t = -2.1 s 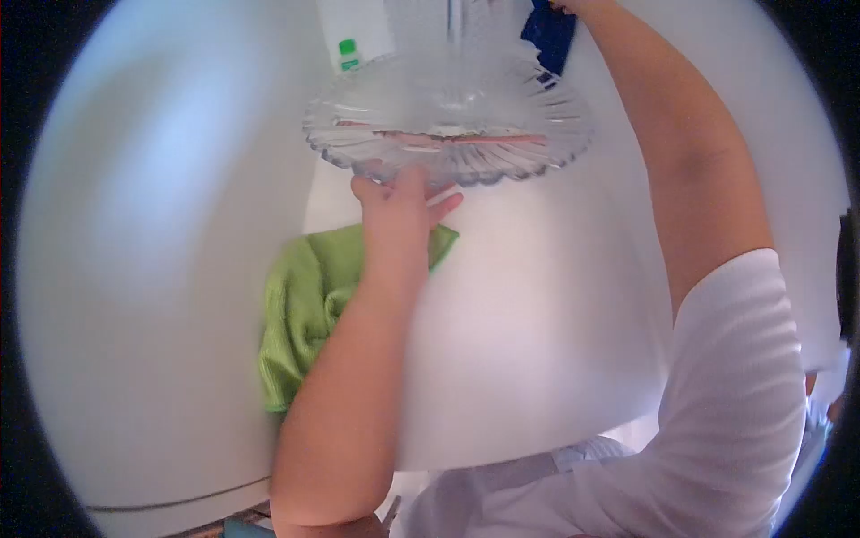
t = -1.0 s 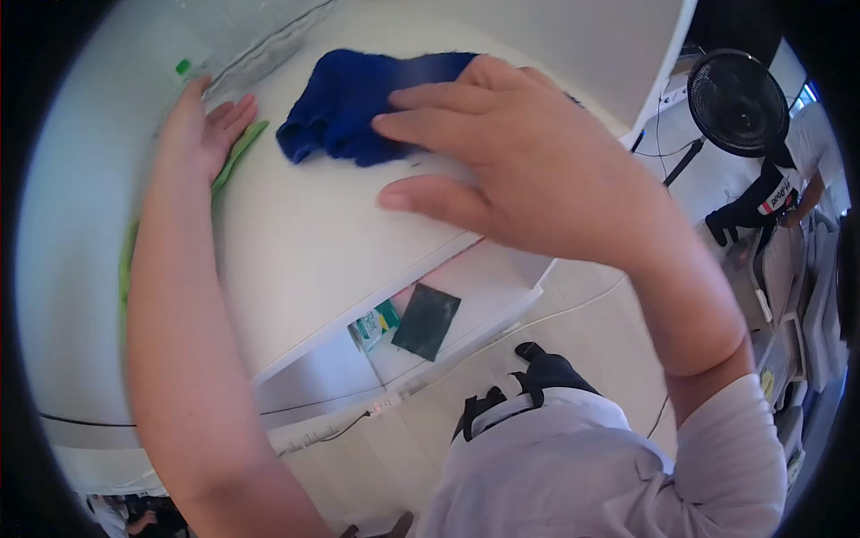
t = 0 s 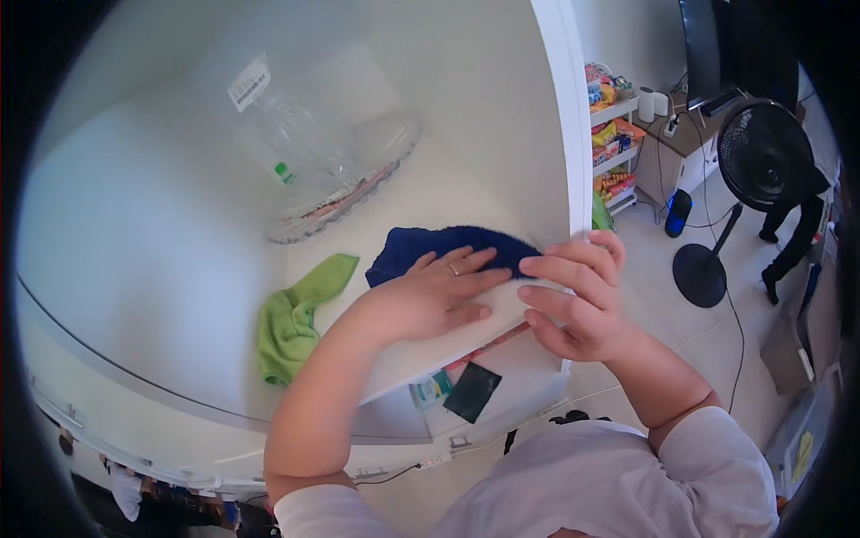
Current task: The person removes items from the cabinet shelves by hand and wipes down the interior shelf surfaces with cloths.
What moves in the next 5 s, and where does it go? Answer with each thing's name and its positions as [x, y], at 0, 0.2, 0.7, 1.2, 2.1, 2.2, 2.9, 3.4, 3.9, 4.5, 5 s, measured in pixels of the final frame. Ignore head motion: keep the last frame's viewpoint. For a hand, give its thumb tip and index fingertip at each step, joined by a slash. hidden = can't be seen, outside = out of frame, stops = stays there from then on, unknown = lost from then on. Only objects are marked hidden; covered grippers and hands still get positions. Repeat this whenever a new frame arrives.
dark blue cloth: [443, 252] [423, 198] [395, 182] [385, 207] [386, 192] [383, 192] [415, 210] [404, 304] [300, 413] [269, 371] [270, 335]
green cloth: [296, 316] [296, 316] [296, 316] [296, 316] [296, 316] [296, 316] [296, 316] [296, 316] [289, 323] [430, 220] [420, 152]
left hand: [484, 312]/[498, 276] [467, 217]/[464, 193] [446, 155]/[434, 147] [445, 159]/[443, 156] [437, 157]/[432, 144] [438, 161]/[433, 148] [474, 223]/[479, 202] [460, 347]/[459, 325] [360, 397]/[344, 388] [314, 334]/[301, 319] [332, 337]/[322, 322]
right hand: [538, 308]/[531, 295] [538, 304]/[527, 288] [525, 307]/[513, 286] [521, 316]/[512, 292] [515, 311]/[508, 287] [515, 309]/[509, 286] [516, 316]/[514, 290] [510, 368]/[494, 342] [286, 360]/[281, 339] [418, 258]/[425, 231] [400, 170]/[395, 160]

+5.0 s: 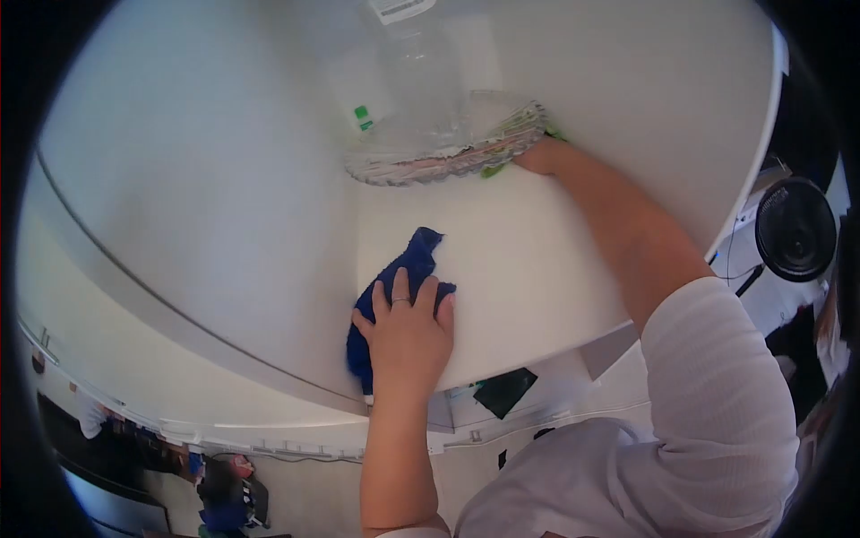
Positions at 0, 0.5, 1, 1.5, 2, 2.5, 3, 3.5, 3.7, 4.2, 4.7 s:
dark blue cloth: [399, 282] [400, 285] [394, 326] [401, 299] [397, 305] [393, 293] [441, 369] stops
green cloth: [521, 137] [523, 138] [590, 251] [447, 301] [442, 307] stops
pink-strap wristwatch: [450, 160] [450, 160] [450, 160] [450, 160] [450, 160] [426, 152] [437, 112] [533, 141] [557, 218] [552, 246] [559, 214]
white digital wristwatch: hidden hidden hidden hidden hidden [444, 148] [454, 96] [530, 110] [571, 203] [568, 227] [571, 190]
left hand: [445, 301]/[426, 281] [442, 300]/[425, 282] [429, 305]/[424, 287] [399, 278]/[386, 252] [405, 279]/[391, 259] [402, 277]/[394, 261] [405, 263]/[387, 236] [575, 115]/[543, 130] [581, 162]/[587, 192] [564, 197]/[554, 195] [558, 180]/[548, 173]
right hand: [506, 148]/[498, 136] [511, 151]/[508, 144] [616, 281]/[602, 253] [435, 352]/[420, 337] [470, 156]/[467, 146] [465, 155]/[461, 146] [490, 84]/[466, 76] [570, 71]/[520, 67] [616, 149]/[584, 105] [589, 234]/[578, 209] [590, 205]/[590, 189]

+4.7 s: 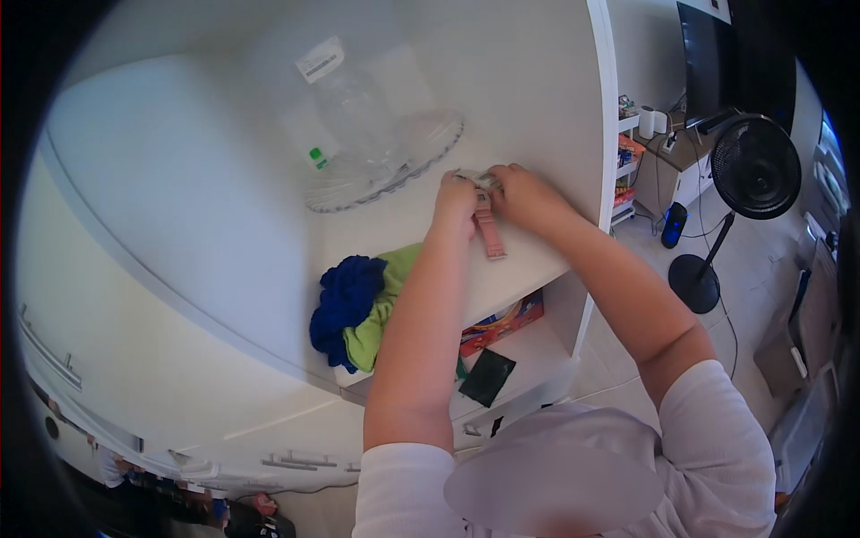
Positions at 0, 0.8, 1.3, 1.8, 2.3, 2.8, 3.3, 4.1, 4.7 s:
pink-strap wristwatch: [484, 206] [480, 205] [465, 191] [453, 166] [446, 147] [453, 154] [455, 157] [456, 157] hidden
white digital wristwatch: [485, 182] [493, 188] [481, 178] [465, 150] [456, 137] [462, 144] [465, 144] [466, 145] hidden
left hand: [474, 176]/[468, 173] [475, 194]/[470, 194] [445, 191]/[452, 184] [451, 197]/[449, 184] [455, 199]/[457, 185] [471, 203]/[465, 179] [473, 204]/[468, 185] [477, 199]/[471, 181] [492, 196]/[473, 166]
right hand: [498, 189]/[498, 177] [499, 220]/[498, 200] [475, 208]/[476, 192] [459, 186]/[457, 169] [458, 167]/[460, 164] [456, 172]/[452, 163] [466, 184]/[462, 171] [468, 178]/[452, 164] [407, 158]/[395, 161]

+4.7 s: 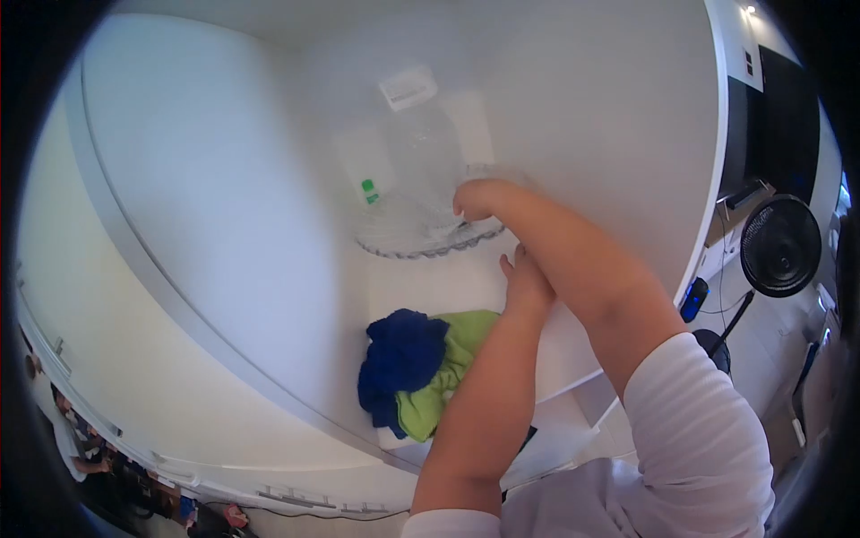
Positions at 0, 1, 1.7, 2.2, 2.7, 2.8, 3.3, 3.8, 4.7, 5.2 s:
small white plastic piece: hidden hidden hidden [445, 226] [435, 228] [433, 227] [427, 227] [528, 211] [531, 221] [533, 224]
left hand: [561, 272]/[546, 237] [556, 273]/[548, 248] [564, 271]/[558, 252] [534, 341]/[524, 311] [450, 339]/[439, 310] [449, 340]/[440, 313] [450, 343]/[450, 310] [466, 348]/[472, 312] [567, 316]/[573, 313] [569, 315]/[572, 313]
right hand: [475, 214]/[460, 214] [471, 243]/[472, 235] [475, 249]/[463, 238] [449, 200]/[441, 195] [441, 228]/[433, 227] [440, 236]/[437, 235] [426, 217]/[422, 214] [542, 196]/[536, 190] [547, 227]/[543, 226] [542, 224]/[539, 231]

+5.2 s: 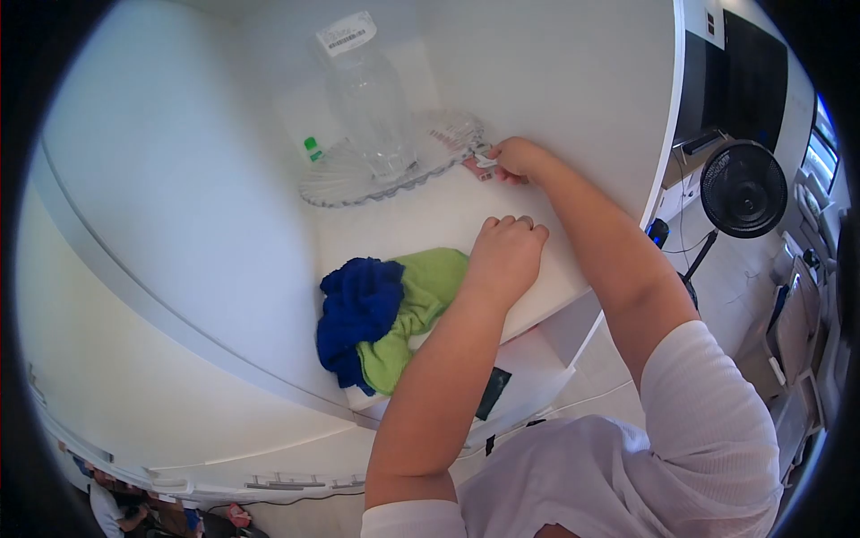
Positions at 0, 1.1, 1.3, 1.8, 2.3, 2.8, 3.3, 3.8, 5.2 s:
small white plastic piece: [484, 160] [480, 159] [480, 157] [479, 155] [490, 139] [496, 151] hidden hidden hidden
left hand: [531, 244]/[535, 242] [527, 245]/[533, 244] [525, 246]/[533, 243] [524, 242]/[533, 239] [518, 242]/[526, 239] [520, 241]/[528, 240] [519, 242]/[527, 239] [520, 243]/[527, 240] [507, 228]/[496, 199]
right hand: [493, 160]/[491, 167] [489, 153]/[484, 157] [489, 155]/[485, 157] [487, 158]/[482, 154] [496, 136]/[493, 134] [500, 156]/[496, 142] [510, 160]/[499, 138] [516, 179]/[516, 175] [527, 189]/[523, 184]

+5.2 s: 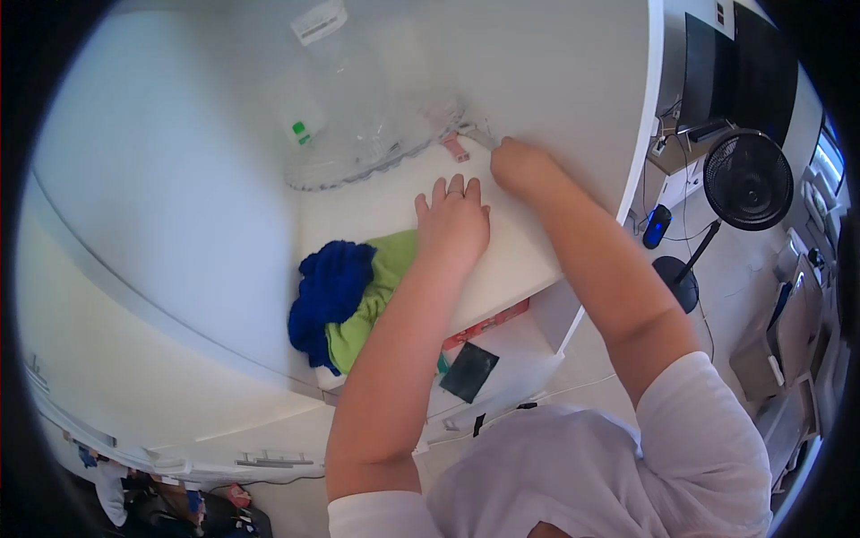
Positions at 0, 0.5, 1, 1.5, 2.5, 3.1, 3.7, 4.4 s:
white digital wristwatch: [464, 126] [476, 121] stops
left hand: [481, 210]/[472, 181] [479, 171]/[464, 149] [483, 183]/[473, 158] [480, 186]/[481, 174] [484, 186]/[488, 176] [488, 187]/[481, 165] [490, 186]/[473, 158] [492, 185]/[474, 155]
right hand: [508, 170]/[505, 164] [495, 177]/[495, 174] [496, 181]/[493, 176] [493, 181]/[491, 178] [499, 182]/[495, 177] [491, 179]/[487, 174] [496, 184]/[492, 176] [490, 181]/[486, 170]

